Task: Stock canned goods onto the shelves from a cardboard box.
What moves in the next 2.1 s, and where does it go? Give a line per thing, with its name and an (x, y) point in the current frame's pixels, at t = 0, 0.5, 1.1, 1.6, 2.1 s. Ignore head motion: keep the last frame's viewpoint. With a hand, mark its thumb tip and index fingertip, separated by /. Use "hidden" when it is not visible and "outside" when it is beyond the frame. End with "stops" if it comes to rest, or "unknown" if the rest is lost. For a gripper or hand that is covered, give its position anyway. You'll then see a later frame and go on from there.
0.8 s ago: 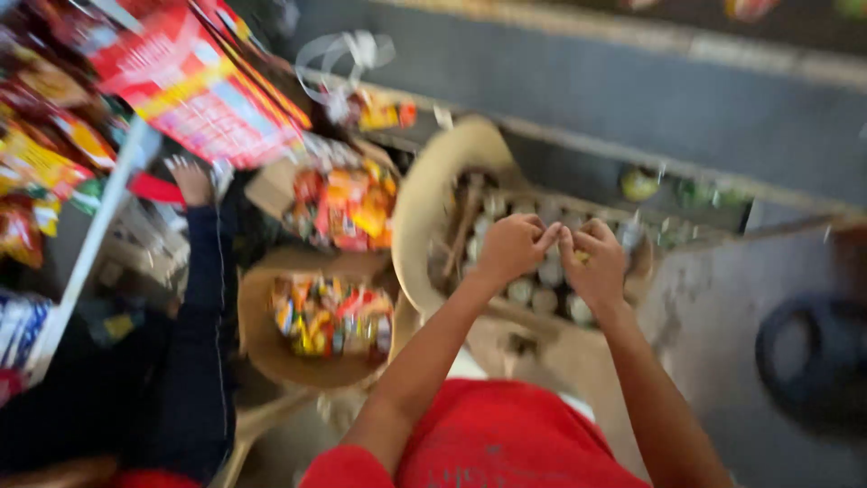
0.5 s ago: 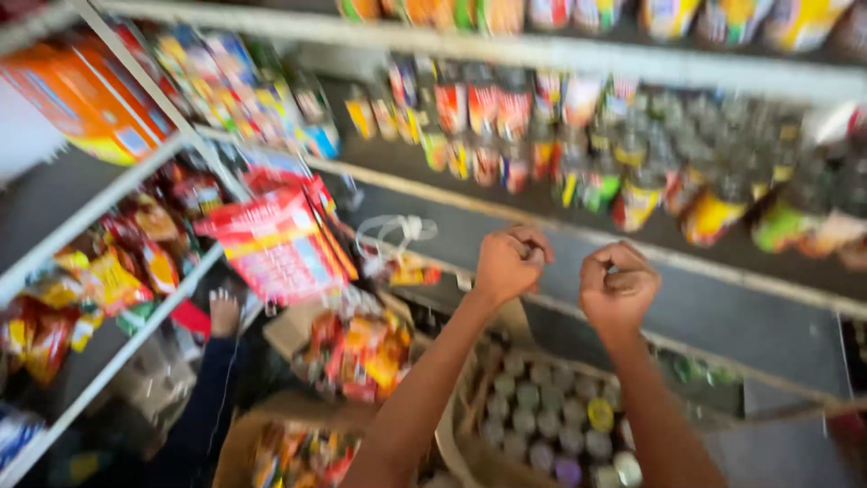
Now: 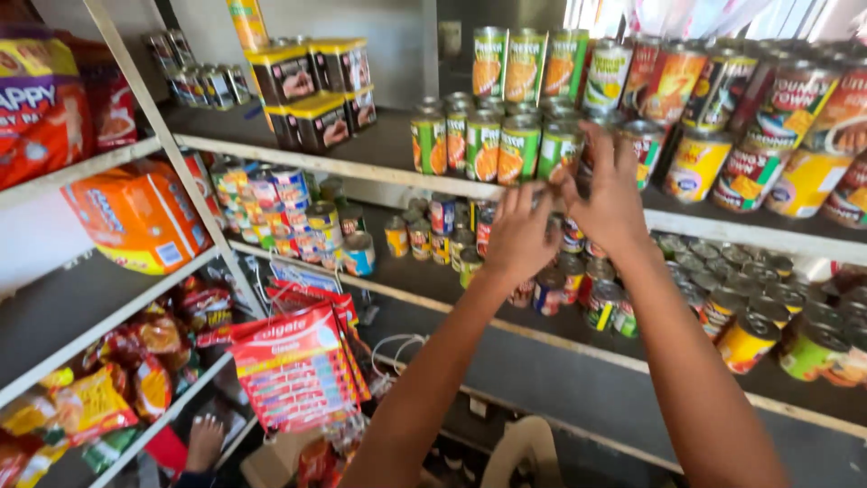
green pull-tab can: (596, 152) (581, 169) (627, 421) outside outside
left hand: (554, 231)/(550, 192) (557, 239)/(547, 187) (597, 385)/(623, 393) outside outside
right hand: (562, 177)/(586, 122) (553, 182)/(604, 164) (619, 445)/(646, 399) outside outside

